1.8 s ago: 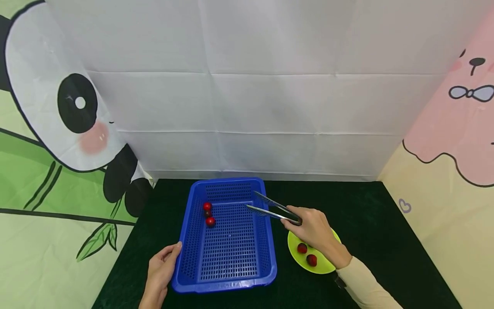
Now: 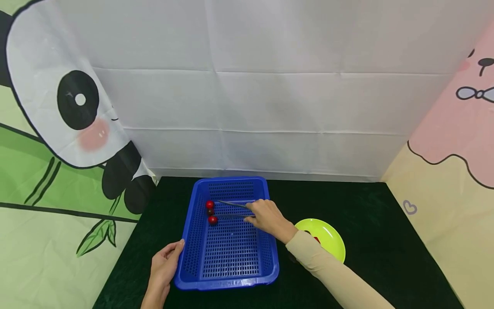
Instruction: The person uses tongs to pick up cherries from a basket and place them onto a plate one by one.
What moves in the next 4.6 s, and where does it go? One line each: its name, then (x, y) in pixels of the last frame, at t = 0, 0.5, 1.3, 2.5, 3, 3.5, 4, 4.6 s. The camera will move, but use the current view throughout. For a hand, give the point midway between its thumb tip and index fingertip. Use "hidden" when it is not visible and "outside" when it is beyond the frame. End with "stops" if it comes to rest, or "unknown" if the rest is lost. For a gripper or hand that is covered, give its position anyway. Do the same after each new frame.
metal tongs: (240, 210) (234, 216) (230, 217) (237, 215) (245, 211) (256, 209) (264, 208) (277, 211)
red cherry: (213, 220) (213, 220) (213, 220) (219, 214) (224, 210) (232, 205) (240, 202) (252, 201)
right hand: (237, 214) (231, 217) (228, 218) (236, 216) (244, 214) (255, 213) (266, 213) (279, 216)

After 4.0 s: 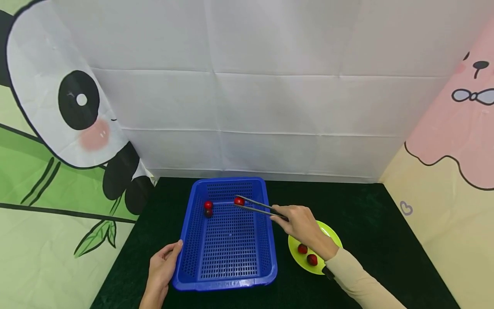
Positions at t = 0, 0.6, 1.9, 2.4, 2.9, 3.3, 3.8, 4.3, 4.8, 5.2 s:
metal tongs: (263, 209) (276, 211) (320, 224) (332, 235) (337, 240) (339, 241) (344, 239) (331, 230) (314, 216) (300, 209)
red cherry: (239, 202) (251, 201) (297, 207) (309, 220) (316, 229) stops
right hand: (264, 213) (278, 216) (322, 231) (332, 242) (337, 247) (338, 247) (345, 246) (332, 235) (315, 222) (302, 214)

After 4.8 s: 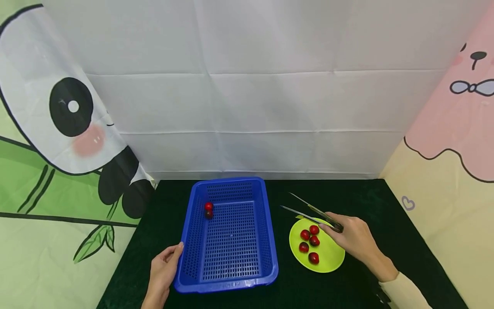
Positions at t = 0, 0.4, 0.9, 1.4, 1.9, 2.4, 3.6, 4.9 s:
metal tongs: (313, 215) (299, 207) (281, 201) (265, 197) (248, 198) (238, 198) (228, 208) (233, 205)
dark red cherry: (209, 215) (209, 215) (209, 215) (209, 215) (209, 215) (209, 215) (209, 215) (215, 204)
right hand: (315, 220) (301, 213) (282, 207) (267, 202) (250, 201) (239, 201) (225, 209) (232, 207)

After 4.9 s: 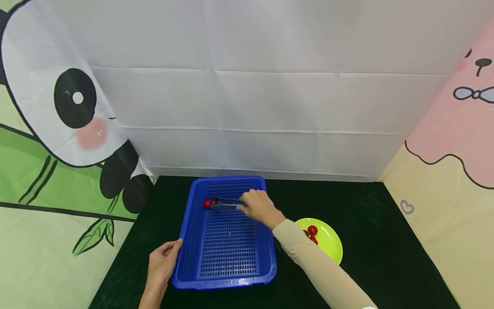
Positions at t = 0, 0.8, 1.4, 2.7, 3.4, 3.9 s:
metal tongs: (232, 203) (244, 201) (254, 201) (286, 211) (307, 219) (325, 230)
dark red cherry: (215, 202) (224, 196) (232, 195) (260, 199) (279, 203) (296, 210)
right hand: (232, 205) (245, 204) (255, 207) (289, 219) (309, 227) (325, 237)

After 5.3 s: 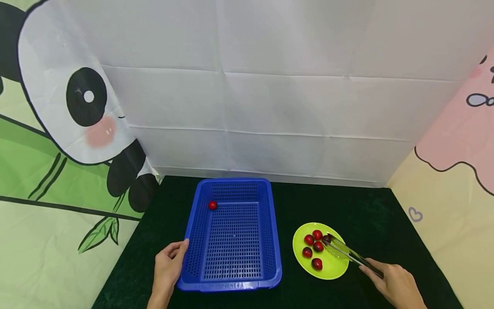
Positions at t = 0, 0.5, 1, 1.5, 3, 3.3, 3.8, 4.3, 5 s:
metal tongs: (353, 256) (356, 257) (355, 244) (346, 234) (305, 206) (297, 202) (281, 198) (269, 197) (255, 198)
right hand: (355, 264) (358, 265) (355, 252) (346, 241) (311, 215) (302, 212) (284, 205) (272, 202) (259, 202)

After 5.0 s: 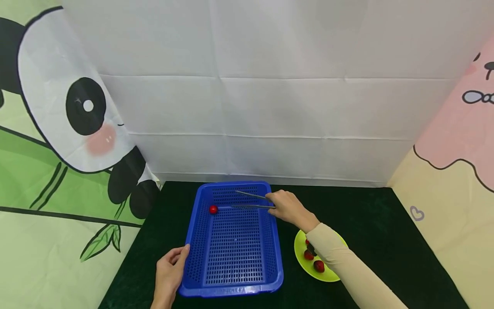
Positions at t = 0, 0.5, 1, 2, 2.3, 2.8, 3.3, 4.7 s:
metal tongs: (255, 201) (248, 203) (243, 205) (232, 207) (231, 209) (232, 210) (238, 205) (261, 208)
red cherry: (213, 209) (213, 209) (213, 209) (213, 209) (213, 209) (215, 209) (219, 204) (237, 201)
right hand: (259, 205) (250, 207) (240, 209) (231, 211) (230, 211) (231, 211) (239, 209) (264, 212)

